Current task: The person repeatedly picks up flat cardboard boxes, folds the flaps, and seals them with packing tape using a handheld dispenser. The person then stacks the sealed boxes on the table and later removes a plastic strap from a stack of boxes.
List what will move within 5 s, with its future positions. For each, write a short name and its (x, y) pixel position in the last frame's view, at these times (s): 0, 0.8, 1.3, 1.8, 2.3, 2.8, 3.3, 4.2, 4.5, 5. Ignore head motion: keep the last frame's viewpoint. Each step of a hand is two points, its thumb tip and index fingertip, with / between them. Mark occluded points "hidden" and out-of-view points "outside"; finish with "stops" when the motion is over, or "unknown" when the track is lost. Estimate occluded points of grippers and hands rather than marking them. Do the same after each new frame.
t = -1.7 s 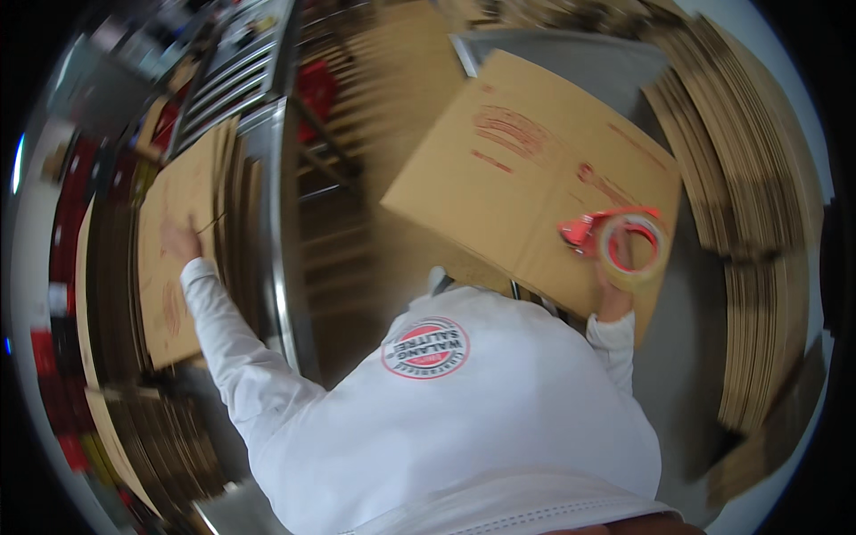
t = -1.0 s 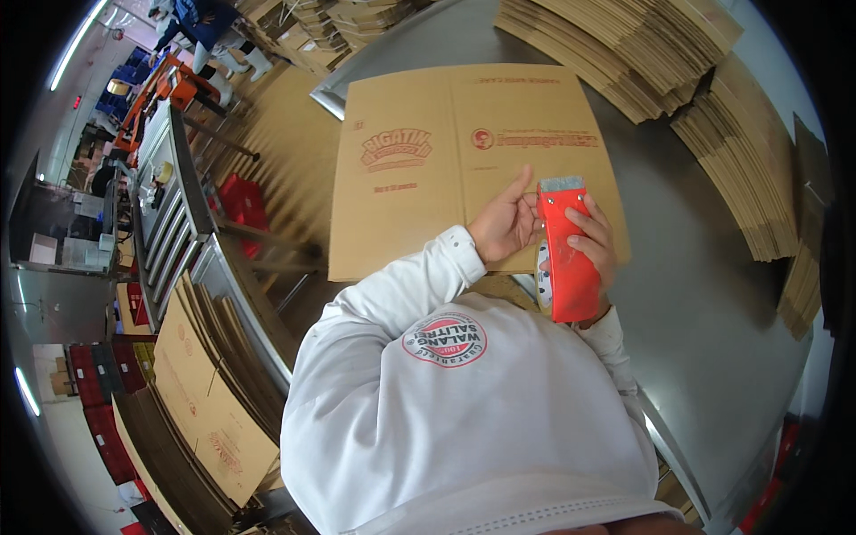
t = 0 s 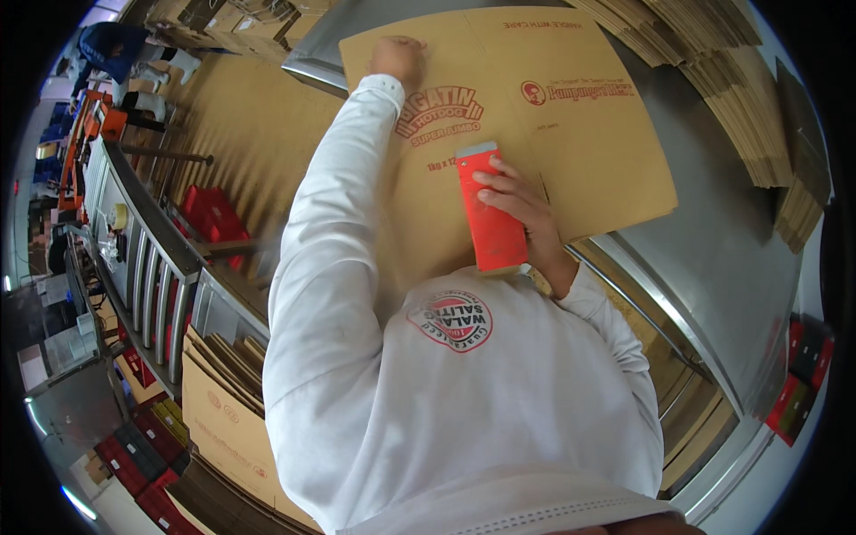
red tape dispenser with clear tape: (491, 211) (478, 233) (510, 186) (703, 243) (709, 246) (715, 225) (636, 247) (592, 245) (540, 157) (634, 169)
flat printed cardboard box: (515, 140) (515, 140) (515, 140) (515, 140) (251, 58) (500, 119) (592, 142) (592, 142) (592, 142) (606, 152)
left hand: (423, 40)/(420, 44) (444, 88)/(432, 56) (470, 192)/(467, 124) (555, 237)/(583, 210) (65, 175)/(42, 151) (571, 216)/(580, 209) (552, 150)/(621, 153) (433, 77)/(391, 55) (519, 178)/(524, 145) (498, 214)/(443, 179)
right hand: (488, 221)/(485, 192) (477, 198)/(469, 188) (518, 175)/(504, 176) (713, 234)/(694, 212) (719, 232)/(697, 208) (724, 203)/(707, 185) (618, 257)/(644, 244) (577, 241)/(574, 222) (534, 148)/(525, 158) (624, 157)/(618, 151)

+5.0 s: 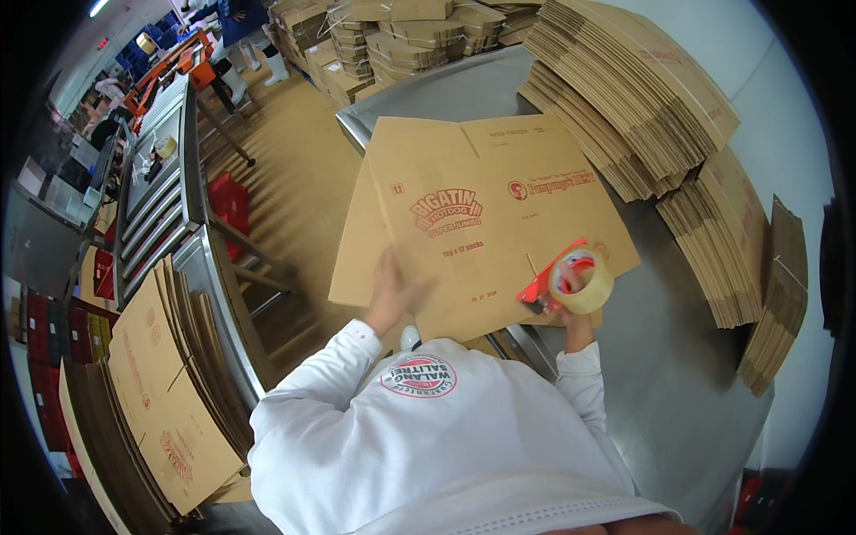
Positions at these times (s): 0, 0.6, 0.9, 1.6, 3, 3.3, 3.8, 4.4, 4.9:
red tape dispenser with clear tape: (568, 281) (597, 275) (574, 267) (555, 267) (476, 266) (446, 317) (434, 247) (571, 316) (620, 343)
flat printed cardboard box: (498, 221) (451, 228) (244, 262) (161, 383) (165, 377) stops
flat printed cardboard box: (353, 254) (353, 254) (353, 254) (353, 254) (353, 254) (353, 254) (353, 254) (353, 254) (500, 100)
left hand: (427, 277)/(397, 236) (392, 271)/(393, 259) (206, 325)/(198, 310) (183, 465)/(185, 479) (467, 133)/(482, 137) (422, 142)/(418, 135) (436, 252)/(446, 223) (489, 345)/(513, 316) (384, 142)/(430, 105)
right hand: (560, 268)/(559, 264) (595, 260)/(578, 254) (576, 253)/(556, 248) (556, 253)/(534, 247) (453, 271)/(473, 243) (426, 305)/(432, 284) (435, 246)/(436, 250) (569, 302)/(563, 299) (626, 324)/(603, 312)

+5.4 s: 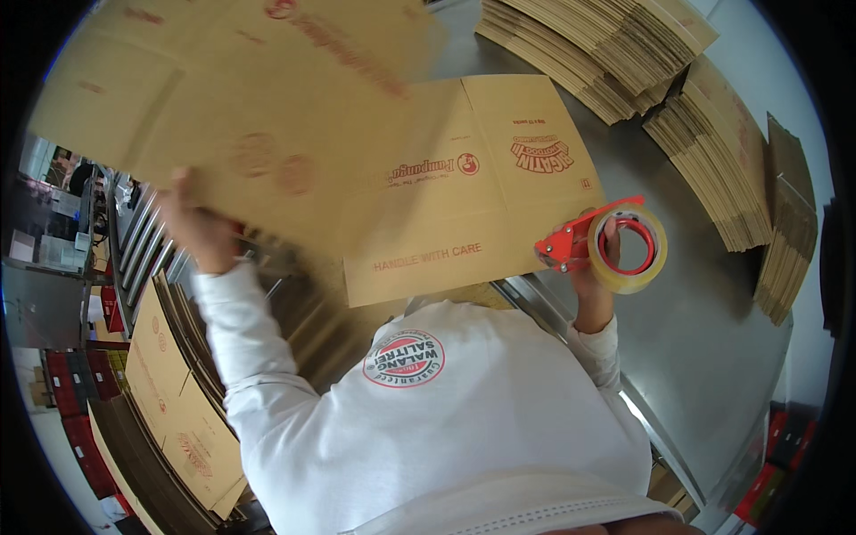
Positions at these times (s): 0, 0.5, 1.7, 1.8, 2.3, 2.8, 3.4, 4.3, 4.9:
red tape dispenser with clear tape: (609, 243) (552, 255) (457, 261) (452, 254) (447, 191) (553, 227) (547, 210) (506, 216) (550, 252)
flat printed cardboard box: (241, 94) (455, 164) (455, 164) (455, 164) (455, 164) (425, 161) (129, 274) (176, 389) (176, 389)
flat printed cardboard box: (475, 187) (475, 187) (475, 187) (475, 187) (475, 187) (475, 187) (475, 187) (436, 186) (464, 179)
left hand: (180, 167)/(164, 156) (445, 178)/(512, 217) (390, 126)/(377, 113) (371, 114)/(352, 101) (428, 208)/(427, 172) (333, 212)/(293, 199) (160, 373)/(153, 378) (221, 285)/(202, 280) (510, 164)/(545, 196)
right hand: (618, 217)/(589, 211) (547, 256)/(556, 200) (437, 252)/(438, 235) (434, 245)/(434, 232) (442, 172)/(437, 181) (546, 218)/(538, 214) (545, 192)/(533, 191) (504, 202)/(491, 201) (529, 252)/(555, 240)

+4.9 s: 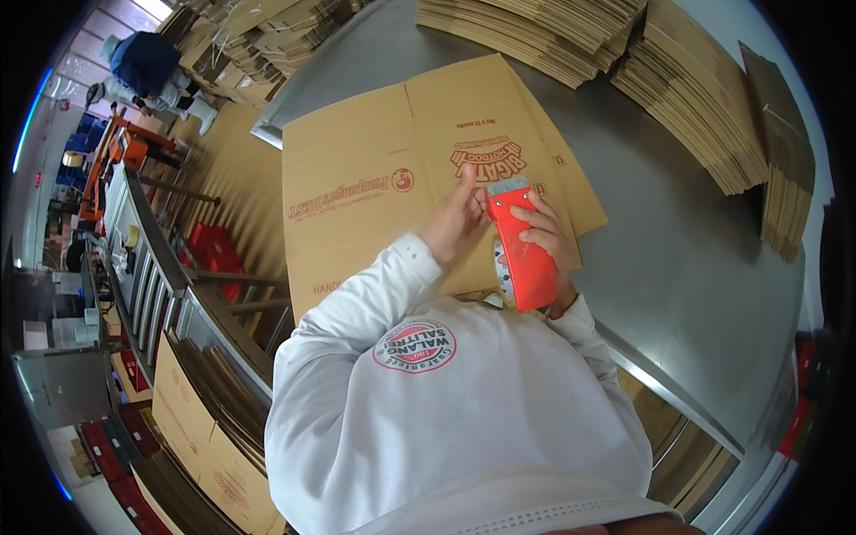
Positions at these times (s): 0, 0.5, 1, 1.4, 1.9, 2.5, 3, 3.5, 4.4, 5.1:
red tape dispenser with clear tape: (522, 247) (546, 269) (532, 263) (553, 231) (604, 294) (632, 275) (460, 247) (390, 220) (398, 200) (565, 198)
flat printed cardboard box: (421, 187) (421, 187) (421, 187) (421, 187) (435, 179) (349, 27) (406, 174) (406, 174) (406, 174) (357, 200)
left hand: (465, 163)/(511, 185) (465, 24)/(471, 28) (494, 125)/(488, 95) (513, 232)/(524, 180) (377, 99)/(366, 89) (248, 81)/(240, 63) (376, 190)/(457, 198) (336, 114)/(350, 109) (394, 224)/(389, 191) (271, 283)/(273, 281)
right hand: (501, 251)/(523, 235) (530, 277)/(540, 250) (514, 250)/(515, 233) (537, 220)/(539, 215) (599, 280)/(610, 273) (635, 259)/(630, 242) (442, 273)/(461, 226) (381, 240)/(373, 206) (388, 195)/(384, 200) (558, 189)/(552, 180)

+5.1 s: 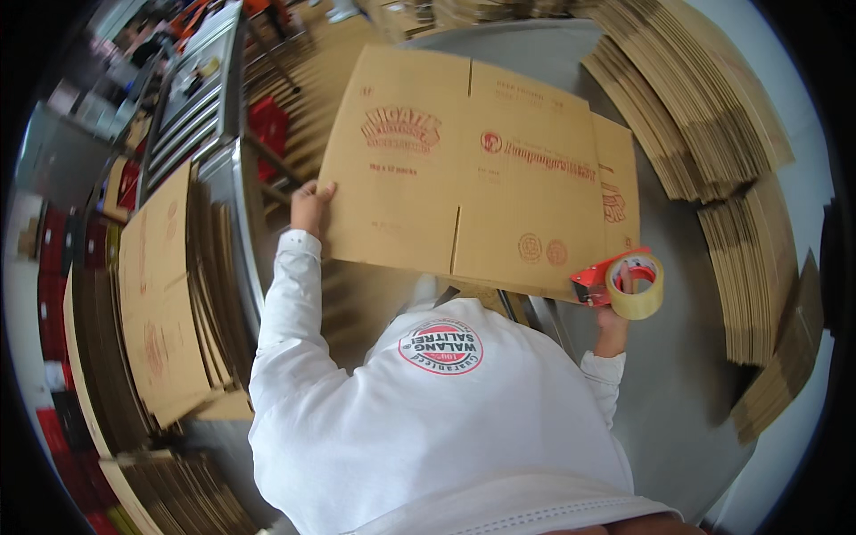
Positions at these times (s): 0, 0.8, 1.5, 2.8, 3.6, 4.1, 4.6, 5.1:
red tape dispenser with clear tape: (622, 282) (615, 249) (618, 305) (611, 253) (643, 309) (678, 338) (627, 295) (563, 232)
flat printed cardboard box: (461, 167) (170, 293) (166, 287) stops
flat printed cardboard box: (618, 187) (618, 187) (618, 187) (618, 187) (515, 168) (557, 84) (536, 185) (536, 185)
left hand: (333, 183)/(334, 182) (170, 373)/(166, 388) (610, 204)/(632, 245) (589, 255)/(609, 225) (501, 54)/(484, 41) (497, 102)/(514, 100) (575, 217)/(604, 251) (551, 111)/(558, 114)
right hand: (623, 271)/(619, 261) (597, 246)/(609, 226) (597, 302)/(619, 292) (606, 245)/(601, 246) (638, 299)/(646, 295) (690, 327)/(676, 307) (612, 297)/(640, 283) (537, 243)/(559, 222)

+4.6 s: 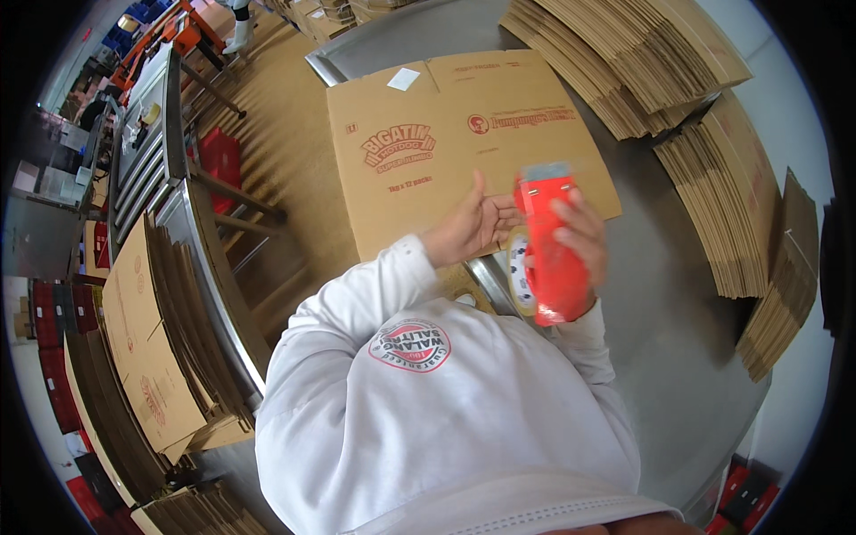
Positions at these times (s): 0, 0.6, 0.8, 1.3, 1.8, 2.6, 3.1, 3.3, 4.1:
red tape dispenser with clear tape: (551, 245) (431, 181) (425, 235) (413, 210) (460, 206) (483, 193) (504, 196) (503, 196) (619, 390)
flat printed cardboard box: (461, 147) (461, 147) (461, 147) (461, 147) (461, 147) (142, 253) (149, 335) (145, 326) (145, 326)
left hand: (487, 176)/(532, 204) (438, 76)/(449, 77) (374, 43)/(375, 39) (401, 134)/(396, 106) (415, 221)/(401, 165) (177, 341)/(163, 350) (161, 386)/(142, 404) (199, 248)/(176, 242) (504, 211)/(514, 217)
right hand: (535, 250)/(562, 227) (444, 212)/(456, 184) (436, 256)/(441, 226) (430, 195)/(424, 198) (466, 206)/(468, 202) (508, 166)/(486, 173) (516, 179)/(498, 183) (519, 187)/(503, 186) (626, 376)/(627, 380)

